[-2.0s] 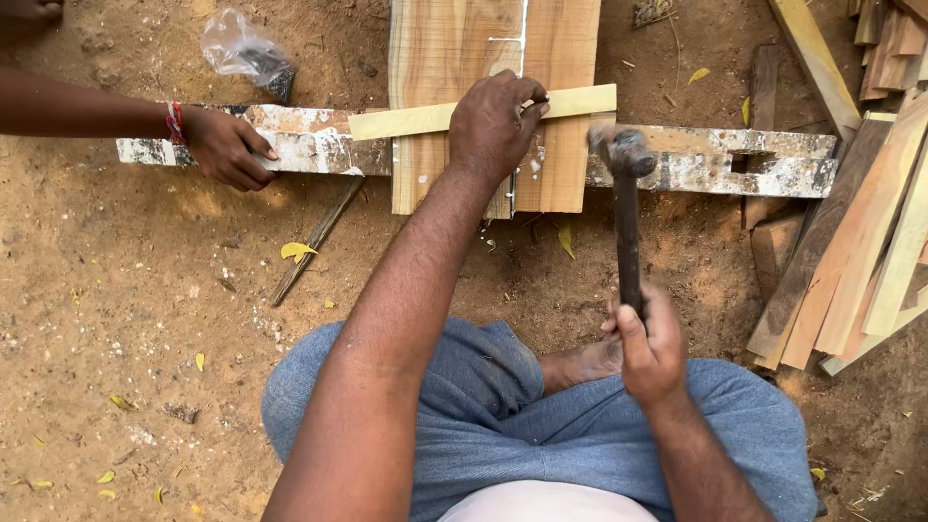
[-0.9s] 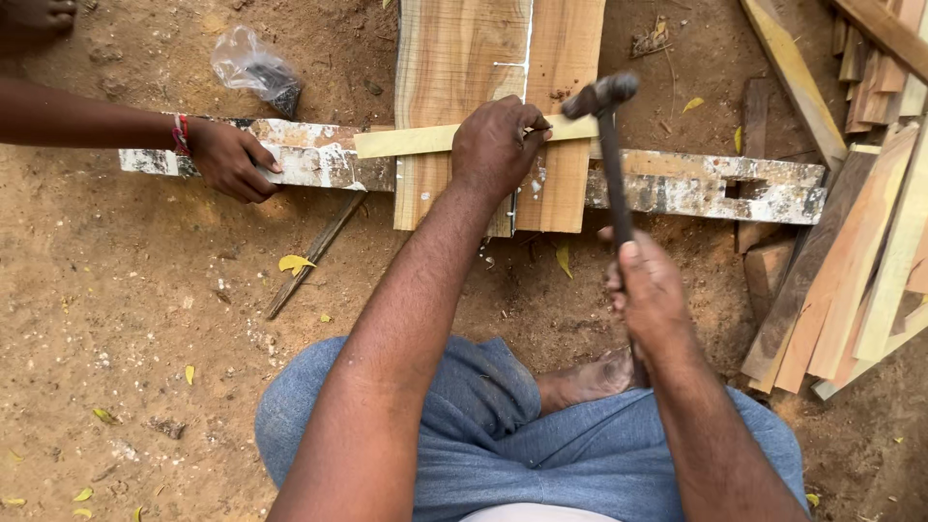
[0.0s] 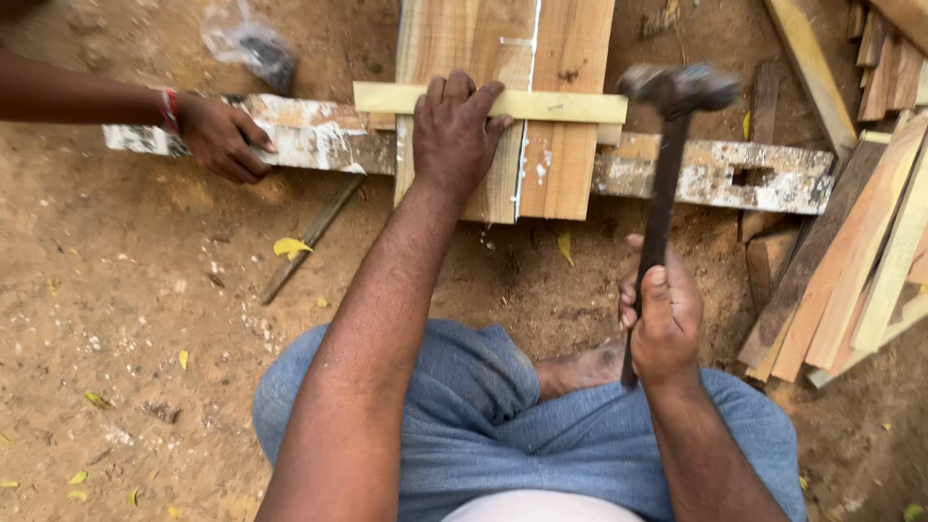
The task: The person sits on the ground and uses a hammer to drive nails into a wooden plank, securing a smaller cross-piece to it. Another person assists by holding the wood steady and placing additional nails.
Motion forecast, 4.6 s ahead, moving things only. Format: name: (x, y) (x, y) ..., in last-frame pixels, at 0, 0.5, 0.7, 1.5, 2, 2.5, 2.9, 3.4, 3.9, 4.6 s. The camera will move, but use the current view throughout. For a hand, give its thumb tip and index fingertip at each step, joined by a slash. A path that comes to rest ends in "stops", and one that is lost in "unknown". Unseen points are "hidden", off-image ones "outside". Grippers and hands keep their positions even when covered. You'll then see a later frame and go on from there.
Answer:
hammer: (667, 174) (749, 162) (603, 164) (822, 225) (627, 139) (650, 265) (621, 255) (580, 128) (574, 113) (562, 137)
steel nail: hidden hidden hidden hidden hidden hidden (488, 106) (509, 102) (512, 101) hidden
left hand: (509, 118)/(495, 82) (504, 119)/(493, 83) (506, 121)/(494, 80) (497, 117)/(495, 85) (476, 70)/(486, 67) (492, 80)/(501, 64) (525, 94)/(522, 91) (537, 106)/(521, 110) (540, 108)/(524, 107) (360, 86)/(349, 59)
right hand: (658, 272)/(633, 248) (666, 260)/(642, 237) (623, 226)/(608, 220) (716, 274)/(691, 219) (650, 227)/(650, 187) (673, 336)/(661, 336) (645, 329)/(634, 309) (619, 222)/(625, 193) (615, 212)/(620, 177) (607, 203)/(611, 178)

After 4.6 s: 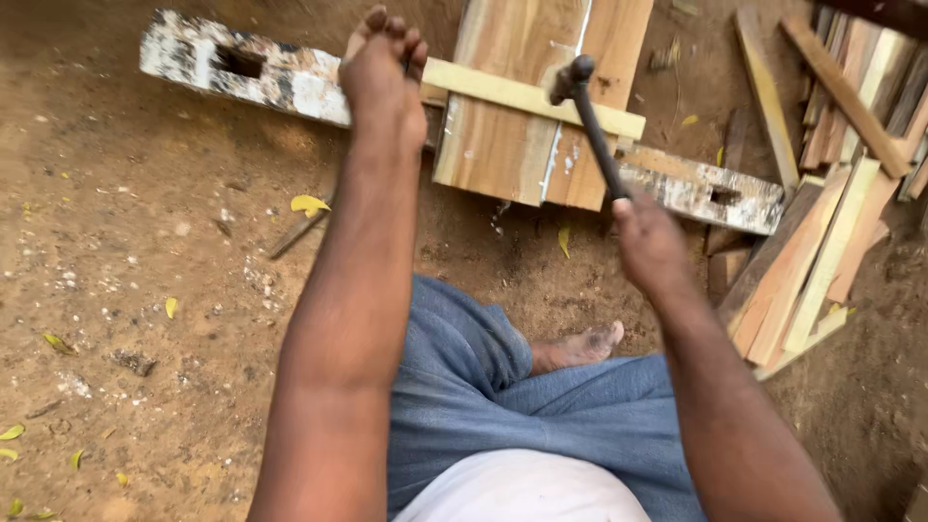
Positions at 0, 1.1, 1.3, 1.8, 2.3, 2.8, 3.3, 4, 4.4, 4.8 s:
hammer: (593, 133) (617, 216) (637, 146) (600, 161) (647, 113) (589, 168) (539, 129) (633, 61) (605, 95) (583, 154)
steel nail: hidden (410, 100) (410, 86) (436, 56) (444, 71) (475, 91) stops
left hand: (410, 42)/(402, 13) (408, 84)/(410, 58) (410, 83)/(415, 62) (449, 75)/(442, 58) (460, 82)/(459, 73) (489, 96)/(483, 86) (495, 98)/(487, 91) (384, 40)/(378, 38) (337, 31)/(331, 15) (330, 23)/(312, 7)
right hand: (626, 197)/(625, 177) (621, 214)/(610, 202) (649, 213)/(616, 207) (621, 227)/(610, 215) (628, 203)/(624, 179) (591, 224)/(587, 230) (568, 208)/(572, 177) (608, 189)/(608, 139) (613, 167)/(610, 140) (577, 184)/(583, 162)

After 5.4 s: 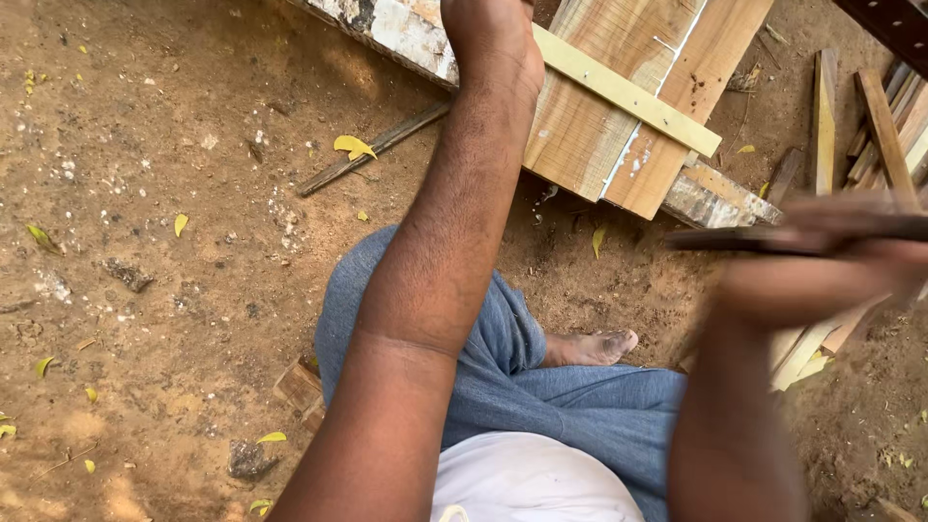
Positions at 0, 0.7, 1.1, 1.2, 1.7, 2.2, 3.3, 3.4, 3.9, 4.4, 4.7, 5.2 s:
hammer: (841, 235) (724, 254) (680, 190) (676, 198) (736, 186) (715, 172) (699, 195) (748, 185) (688, 170) (671, 337) (666, 314) (653, 287)
pale yellow wooden cross-piece: (621, 90) (621, 90) (621, 90) (621, 90) (607, 75) (612, 78) (618, 85) (621, 87) (628, 72) (666, 58) stops
steel nail: hidden (634, 57) (668, 108) (677, 104) (653, 107) (649, 111) (625, 109) hidden hidden hidden hidden hidden
left hand: outside (633, 62)/(629, 42) (670, 116)/(662, 109) (678, 113)/(670, 104) (662, 117)/(655, 108) (657, 120)/(650, 105) (557, 124)/(581, 77) (558, 120)/(582, 74) (559, 114)/(580, 68) (590, 85)/(601, 53) (598, 97)/(602, 105) (607, 131)/(603, 113)
right hand: (746, 209)/(725, 198) (711, 305)/(689, 287) (677, 250)/(660, 240) (671, 263)/(649, 253) (707, 251)/(690, 233) (710, 239)/(695, 221) (705, 246)/(677, 238) (728, 245)/(703, 234) (689, 238)/(675, 240) (668, 375)/(682, 358) (671, 355)/(678, 348) (659, 331)/(675, 332)

